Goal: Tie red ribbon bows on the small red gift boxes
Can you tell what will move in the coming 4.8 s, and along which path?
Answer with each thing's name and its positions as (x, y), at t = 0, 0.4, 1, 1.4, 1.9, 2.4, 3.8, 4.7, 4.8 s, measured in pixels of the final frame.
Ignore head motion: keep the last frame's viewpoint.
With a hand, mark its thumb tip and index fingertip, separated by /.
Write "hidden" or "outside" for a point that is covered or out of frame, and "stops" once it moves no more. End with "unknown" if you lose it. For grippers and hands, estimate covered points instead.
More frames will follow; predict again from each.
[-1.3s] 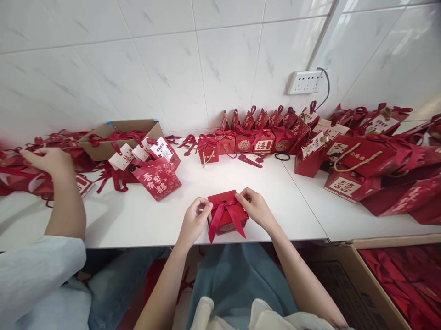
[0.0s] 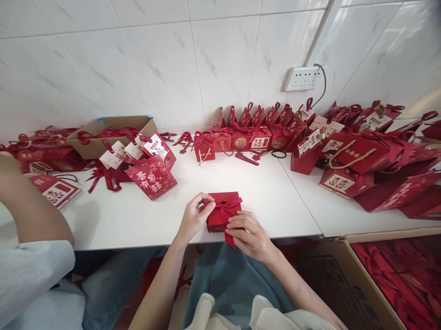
red gift box with ribbon bow: (223, 211) (223, 211) (225, 212) (226, 211) (227, 208) (240, 209) outside outside outside
left hand: (214, 203)/(213, 203) (209, 201)/(210, 201) (212, 198)/(206, 212) (211, 201)/(206, 214) (220, 208)/(219, 210) (239, 224)/(239, 228) (280, 222)/(281, 222) stops
right hand: (233, 233)/(226, 234) (230, 240)/(224, 239) (236, 194)/(242, 206) (243, 197)/(246, 208) (230, 225)/(241, 186) (243, 226)/(264, 192) outside outside outside

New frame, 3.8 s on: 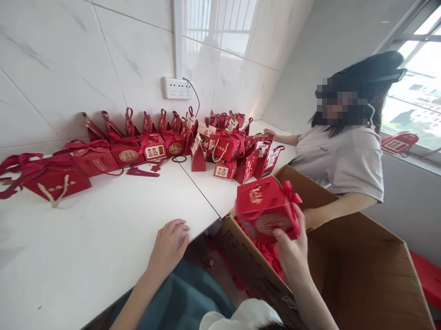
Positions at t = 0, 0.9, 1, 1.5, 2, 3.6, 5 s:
red gift box with ribbon bow: (266, 210) (333, 242) (330, 246) (325, 232) (323, 226) hidden hidden
left hand: (186, 234)/(189, 233) (188, 234)/(189, 230) (188, 234)/(189, 230) (190, 235)/(189, 226) (191, 233)/(190, 225) (191, 233)/(192, 225) (62, 266)/(45, 259)
right hand: (279, 224)/(286, 202) (324, 247)/(356, 240) (323, 251)/(351, 244) (320, 233)/(343, 234) (329, 228)/(321, 229) (280, 218)/(278, 218) (174, 250)/(168, 238)

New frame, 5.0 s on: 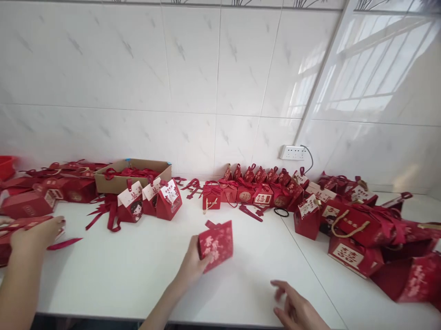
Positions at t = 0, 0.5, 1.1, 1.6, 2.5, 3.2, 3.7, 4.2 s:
red floral triangular gift box: (216, 245) (261, 277) (200, 217) (189, 212) stops
red gift box with gold rope handle: (212, 198) (212, 198) (212, 198) (212, 198) (222, 246) (237, 270) (242, 270) (243, 268)
left hand: (212, 251)/(205, 240) (238, 277)/(237, 250) (197, 226)/(186, 223) (216, 215)/(205, 203) (228, 267)/(214, 235) (218, 258)/(217, 274) (229, 262)/(229, 270) (228, 263)/(224, 276)
right hand: (275, 310)/(268, 288) (270, 291)/(266, 264) (233, 236)/(231, 227) (234, 240)/(230, 239) (250, 237)/(244, 258) (262, 256)/(264, 271) (268, 255)/(270, 272) (269, 259)/(271, 274)

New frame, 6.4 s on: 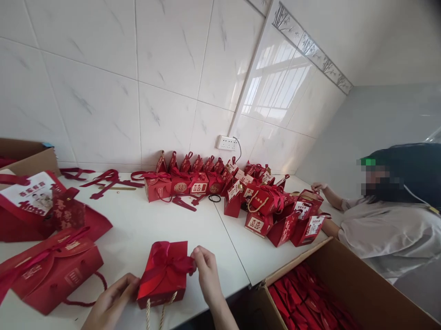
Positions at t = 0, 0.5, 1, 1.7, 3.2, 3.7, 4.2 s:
red gift box with gold rope handle: (164, 274) (161, 281) (164, 277) (170, 277) (162, 271) (178, 279) (176, 271)
left hand: (136, 281)/(130, 303) (140, 282)/(134, 304) (138, 283)/(130, 305) (137, 285)/(130, 306) (111, 282)/(114, 273) unknown
right hand: (193, 249)/(193, 270) (194, 253)/(196, 276) (192, 254)/(196, 272) (205, 257)/(208, 274) (178, 203)/(178, 198) (204, 255)/(200, 266) (198, 251)/(200, 268)

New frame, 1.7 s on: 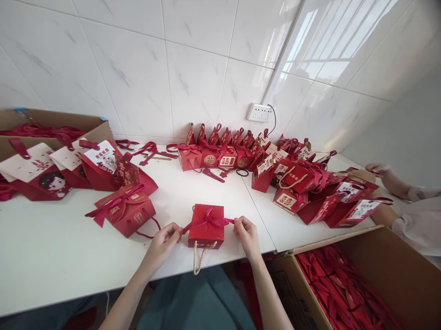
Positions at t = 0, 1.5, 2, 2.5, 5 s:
red gift box with gold rope handle: (207, 227) (201, 222) (215, 229) (212, 224) (223, 231)
left hand: (181, 228)/(178, 240) (163, 223)/(164, 217) unknown
right hand: (234, 218)/(237, 231) (210, 170)/(209, 166) (235, 216)/(231, 224) (229, 212)/(230, 226) (325, 190)/(325, 176)

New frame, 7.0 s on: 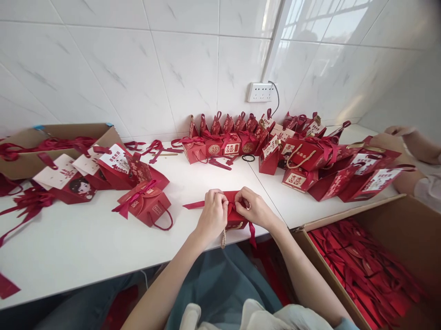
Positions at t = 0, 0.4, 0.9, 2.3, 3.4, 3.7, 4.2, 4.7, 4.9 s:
red gift box with gold rope handle: (234, 211) (235, 210) (233, 210) (222, 222) (214, 236) (211, 241) (212, 246) (214, 243) (213, 239)
left hand: (225, 202)/(227, 205) (225, 203)/(228, 205) (223, 200)/(228, 200) (218, 211)/(220, 211) (213, 214)/(214, 214) (208, 218)/(209, 217) (208, 221)/(207, 221) (204, 221)/(204, 221) (200, 220)/(202, 223)
right hand: (238, 203)/(237, 205) (239, 202)/(239, 203) (238, 207)/(239, 203) (226, 209)/(230, 213) (213, 214)/(218, 217) (207, 217)/(211, 216) (216, 218)/(218, 220) (215, 222)/(214, 227) (216, 224)/(215, 223)

